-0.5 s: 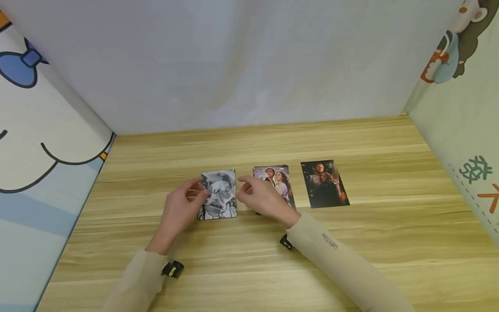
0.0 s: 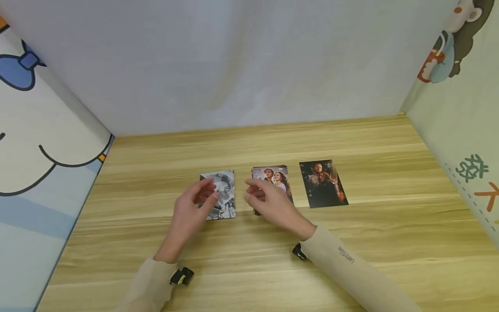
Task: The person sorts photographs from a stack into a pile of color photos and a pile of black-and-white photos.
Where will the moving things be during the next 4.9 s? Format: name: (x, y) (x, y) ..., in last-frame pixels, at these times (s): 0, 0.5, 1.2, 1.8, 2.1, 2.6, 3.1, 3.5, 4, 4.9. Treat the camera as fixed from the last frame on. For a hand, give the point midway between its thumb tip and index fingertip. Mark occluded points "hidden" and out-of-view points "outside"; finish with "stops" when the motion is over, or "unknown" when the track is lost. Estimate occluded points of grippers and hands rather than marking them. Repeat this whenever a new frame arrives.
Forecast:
left hand: (216, 185) (233, 184) (250, 185) (257, 183) (257, 182) (259, 184) (263, 191) (263, 192) (264, 193) (261, 190)
right hand: (243, 186) (262, 183) (279, 180) (283, 179) (283, 179) (283, 180) (283, 187) stops

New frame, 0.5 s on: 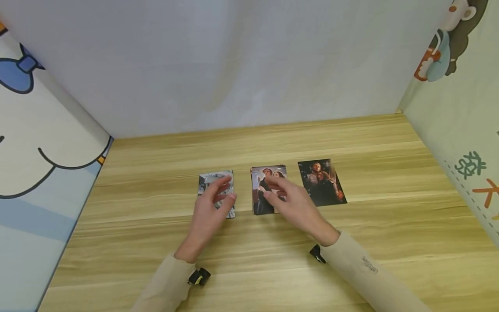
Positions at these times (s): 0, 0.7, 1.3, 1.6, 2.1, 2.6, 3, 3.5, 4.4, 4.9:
left hand: (231, 184) (249, 184) (256, 182) (256, 181) (258, 184) (262, 191) (262, 192) (263, 193) (260, 190) (254, 188)
right hand: (261, 183) (278, 180) (282, 179) (281, 179) (282, 180) (282, 187) (282, 187) (282, 188) (284, 185) (285, 184)

